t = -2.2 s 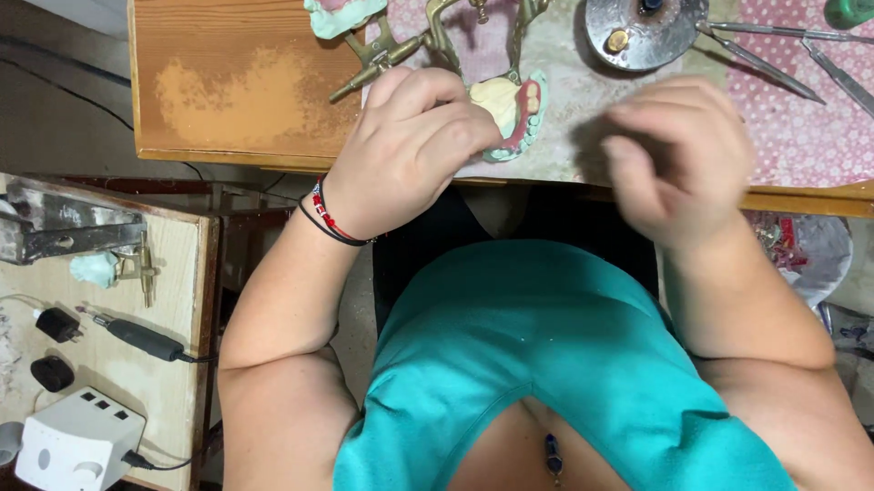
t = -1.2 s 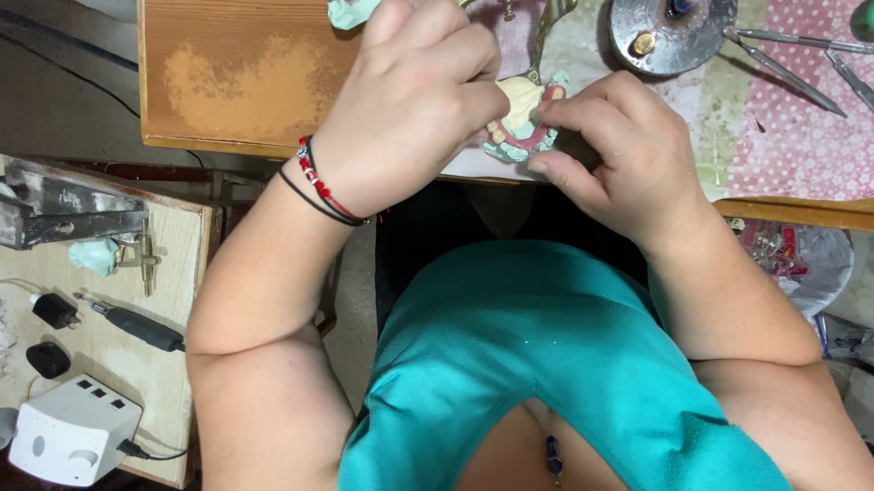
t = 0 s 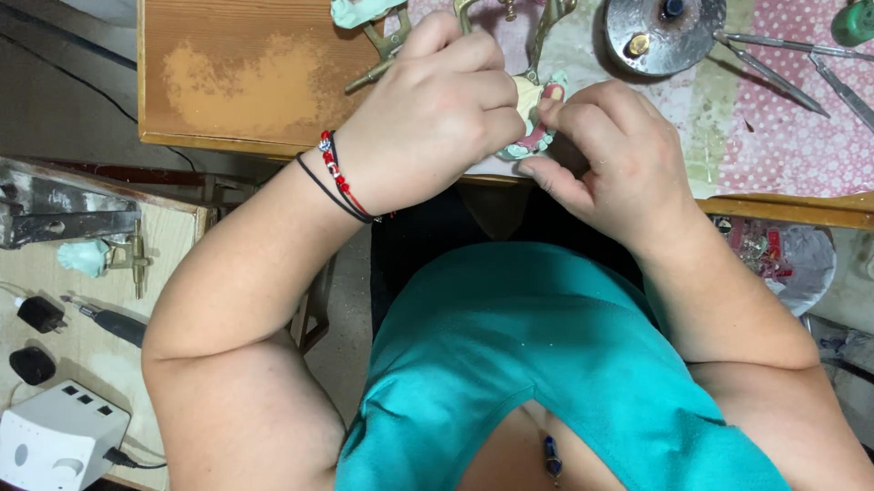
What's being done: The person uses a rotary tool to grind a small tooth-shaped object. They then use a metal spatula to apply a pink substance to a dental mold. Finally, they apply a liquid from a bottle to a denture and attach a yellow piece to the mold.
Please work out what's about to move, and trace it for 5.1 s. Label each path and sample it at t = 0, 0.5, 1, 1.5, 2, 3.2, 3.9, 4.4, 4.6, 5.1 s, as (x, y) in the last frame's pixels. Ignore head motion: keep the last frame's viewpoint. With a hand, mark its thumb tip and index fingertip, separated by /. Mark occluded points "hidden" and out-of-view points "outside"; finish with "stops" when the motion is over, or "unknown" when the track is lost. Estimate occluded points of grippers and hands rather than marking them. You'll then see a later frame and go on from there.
pink wax partial denture: (534, 132) (544, 129) (545, 126) (548, 117) (548, 120) (544, 119) (543, 120) (545, 116) (544, 116) (537, 133)
left hand: (530, 120)/(500, 130) (541, 123)/(526, 136) (541, 118)/(503, 137) (532, 127)/(504, 138) (538, 137)/(523, 139) (516, 133)/(513, 148) (524, 139)/(523, 149) (528, 140)/(531, 146) (531, 137)/(521, 147) (522, 130)/(532, 114)
right hand: (524, 156)/(545, 108) (526, 150)/(547, 109) (528, 150)/(544, 111) (528, 150)/(579, 46) (535, 146)/(575, 88) (529, 145)/(562, 91) (526, 145)/(561, 92) (529, 145)/(559, 92) (528, 145)/(559, 94) (533, 151)/(568, 88)

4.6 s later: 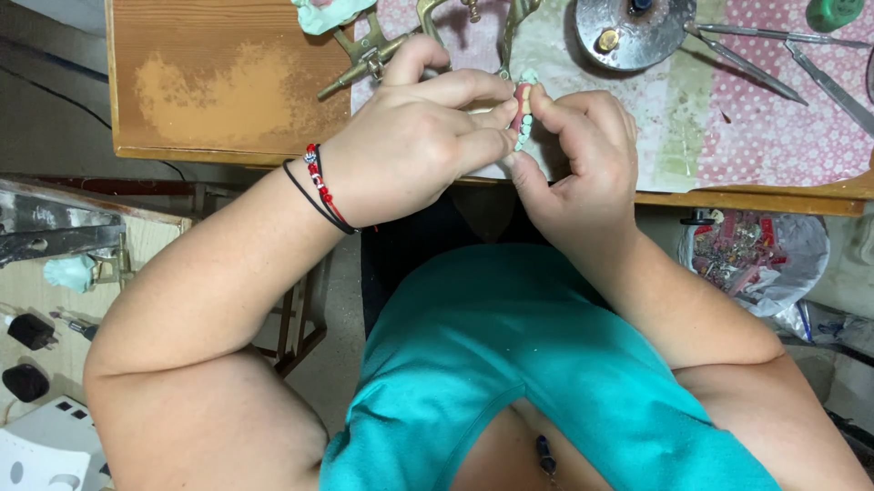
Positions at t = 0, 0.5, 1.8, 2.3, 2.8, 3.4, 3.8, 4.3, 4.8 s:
pink wax partial denture: (519, 115) (511, 133) (518, 139) (516, 139) (562, 75) (592, 22) (588, 17) (591, 20) (579, 13)
alcohol torch bottle: hidden hidden hidden hidden hidden (639, 116) (647, 106) (636, 108) (669, 97)
left hand: (505, 137)/(497, 147) (492, 131)/(503, 115) (493, 105)/(486, 123) (497, 107)/(487, 125) (525, 115)/(537, 70) (534, 71)/(472, 12) (532, 69)/(463, 10) (535, 69)/(459, 13) (523, 67)/(451, 10)

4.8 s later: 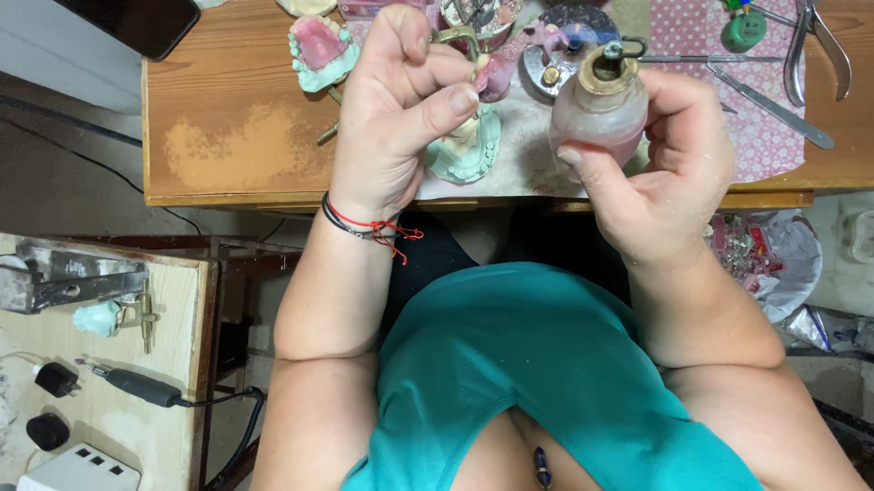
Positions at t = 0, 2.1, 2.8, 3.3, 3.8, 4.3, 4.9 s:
pink wax partial denture: (511, 52) (485, 152) (494, 153) (496, 148) stops
left hand: (474, 95)/(416, 59) (466, 141)/(470, 140) (475, 143)/(485, 147) (491, 152)/(487, 158) (494, 156)/(484, 161) (487, 148)/(486, 153) (494, 151)/(492, 152)
right hand: (568, 139)/(629, 81) (678, 119)/(682, 107) (536, 146)/(501, 128) (537, 148)/(501, 129) (490, 173)/(499, 130) (487, 164)/(499, 131) (483, 169)/(498, 131)

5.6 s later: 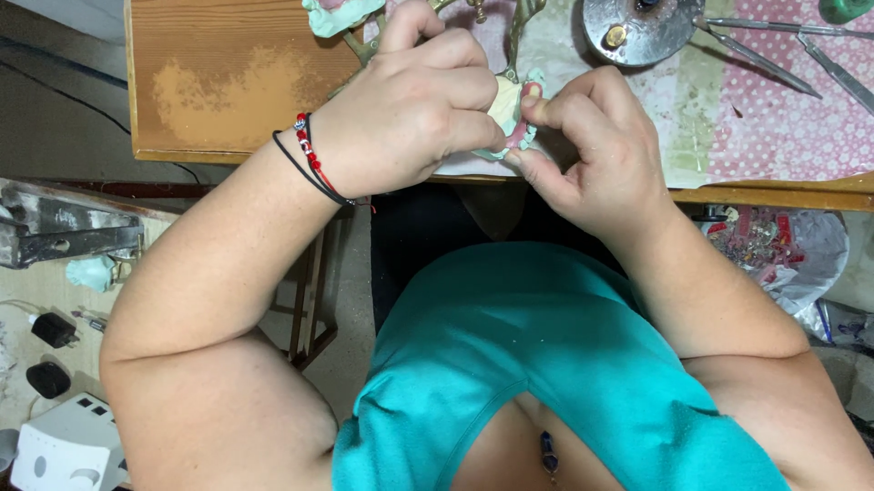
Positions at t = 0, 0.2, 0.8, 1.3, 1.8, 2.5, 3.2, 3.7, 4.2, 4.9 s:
left hand: (508, 126)/(497, 138) (505, 125)/(499, 136) (500, 114)/(484, 129) (517, 86)/(490, 82) (543, 78)/(522, 75) (521, 124)/(494, 115) (497, 121)/(477, 121) (499, 128)/(492, 131) (504, 136)/(483, 143) (501, 130)/(494, 126)
right hand: (507, 149)/(529, 107) (508, 149)/(529, 107) (508, 147)/(529, 105) (508, 151)/(529, 106) (509, 148)/(532, 110) (505, 148)/(532, 107) (522, 127)/(547, 94) (509, 139)/(537, 104) stops

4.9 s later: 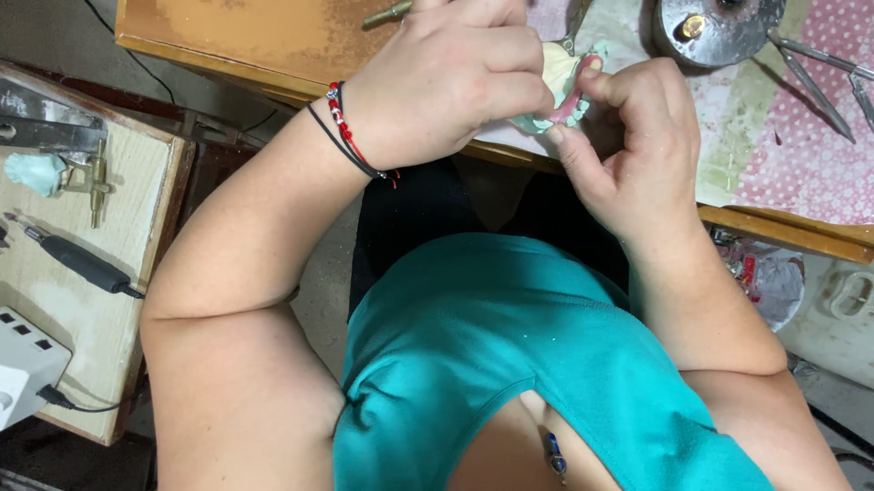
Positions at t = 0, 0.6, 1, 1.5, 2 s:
pink wax partial denture: (564, 109) (563, 109) (563, 109) (554, 138) (592, 125)
green and cream dental mold on brass articulator: (557, 67) (557, 67) (557, 67) (563, 68) (594, 91)
left hand: (551, 105)/(544, 99) (530, 103)/(554, 70) (493, 153)/(466, 62) (530, 171)/(485, 21) (534, 150)/(519, 30)
right hand: (550, 124)/(589, 88) (558, 143)/(618, 55) (522, 143)/(610, 26) (541, 155)/(623, 69) (627, 144)/(677, 68)

